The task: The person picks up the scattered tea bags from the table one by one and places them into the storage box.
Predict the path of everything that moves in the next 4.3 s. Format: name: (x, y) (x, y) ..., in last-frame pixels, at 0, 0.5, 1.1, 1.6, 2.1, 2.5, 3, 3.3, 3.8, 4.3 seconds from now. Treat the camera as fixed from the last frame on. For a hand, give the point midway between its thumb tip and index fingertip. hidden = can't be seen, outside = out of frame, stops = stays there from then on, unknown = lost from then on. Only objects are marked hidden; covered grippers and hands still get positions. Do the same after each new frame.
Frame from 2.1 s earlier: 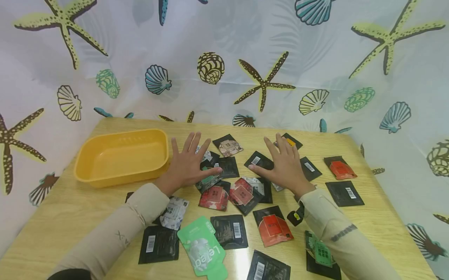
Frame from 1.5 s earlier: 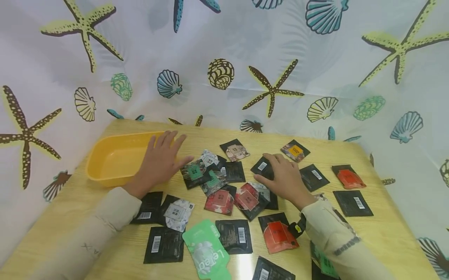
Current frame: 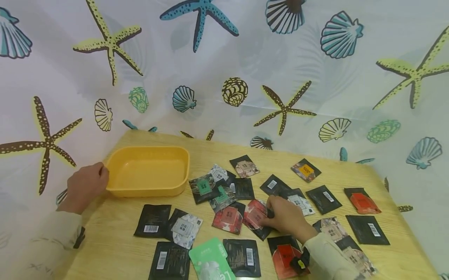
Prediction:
red and black tea bag: (257, 217) (259, 192) (197, 170) (170, 165) (165, 178) stops
black tea bag with barcode: (152, 221) (152, 221) (152, 221) (152, 221) (152, 221) (145, 222) (148, 224) (149, 222) (158, 173) (154, 179)
right hand: (264, 212) (265, 187) (206, 162) (187, 159) (171, 180) (160, 212) (164, 212) (167, 205) (178, 171) (172, 173)

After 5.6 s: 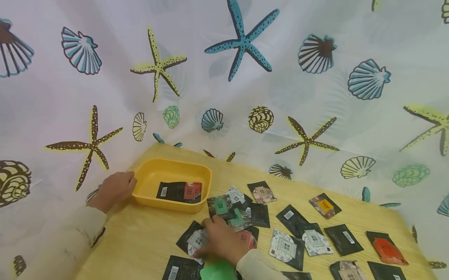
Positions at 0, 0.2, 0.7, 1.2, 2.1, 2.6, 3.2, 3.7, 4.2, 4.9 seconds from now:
white and black tea bag: (194, 240) (194, 242) (205, 194) (182, 185) (161, 189) stops
black tea bag with barcode: (182, 269) (182, 269) (182, 269) (182, 269) (182, 269) (180, 269) (191, 255) (208, 189) (198, 185) (191, 191)
right hand: (200, 233) (204, 233) (217, 194) (193, 183) (196, 224) (184, 265) (201, 250) (216, 190) (205, 185) (258, 189)

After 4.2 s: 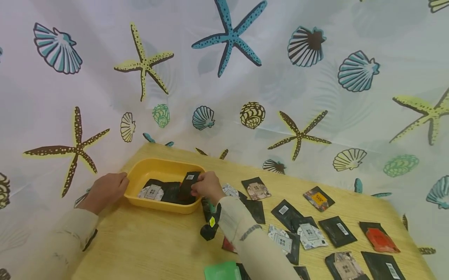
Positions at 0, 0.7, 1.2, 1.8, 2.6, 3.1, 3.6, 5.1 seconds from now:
black tea bag with barcode: (188, 187) (181, 196) stops
green and black tea bag: (209, 207) (209, 207) (215, 208) (222, 204) (195, 179) (181, 185) stops
right hand: (198, 184) (252, 186) (225, 195) (232, 195) (205, 178) (193, 183) (218, 186) (226, 259)

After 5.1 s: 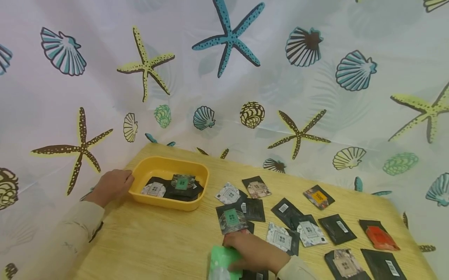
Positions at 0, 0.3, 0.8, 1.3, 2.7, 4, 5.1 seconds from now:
light green LeTea packet: (224, 265) (216, 256) (198, 184) (176, 180) (167, 178) stops
green and black tea bag: (232, 219) (232, 219) (232, 219) hidden (230, 218) (196, 181) (171, 190)
right hand: (227, 255) (231, 235) (218, 187) (190, 181) (238, 213) (212, 179) (210, 182)

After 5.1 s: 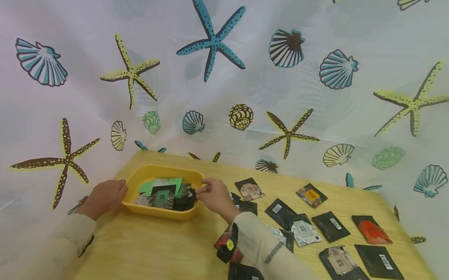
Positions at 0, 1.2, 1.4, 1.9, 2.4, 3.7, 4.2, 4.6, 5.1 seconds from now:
red and black tea bag: (227, 247) (230, 242) (228, 242) (214, 193) (183, 191) (173, 198) stops
black tea bag with barcode: (248, 208) (248, 208) (248, 208) (248, 208) (248, 208) (242, 212) (249, 215) (238, 188) (187, 189)
right hand: (201, 186) (238, 232) (239, 230) (229, 193) (199, 187) (243, 206) (253, 204) (247, 181) (206, 182)

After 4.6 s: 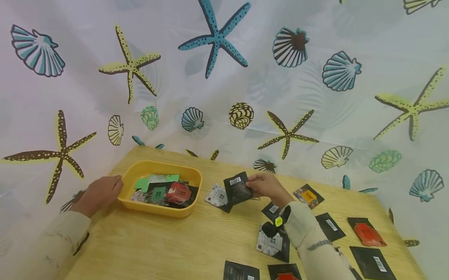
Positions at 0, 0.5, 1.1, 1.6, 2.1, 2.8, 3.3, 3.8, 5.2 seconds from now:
black tea bag with barcode: (238, 188) (186, 188) (179, 193) stops
white and black tea bag: (219, 198) (219, 198) (219, 198) (218, 196) (217, 197) (225, 186) (193, 175) (164, 187) (153, 191)
right hand: (246, 180) (204, 181) (215, 176) (227, 190) (224, 194) (235, 184) (206, 175) (176, 184) (255, 184)

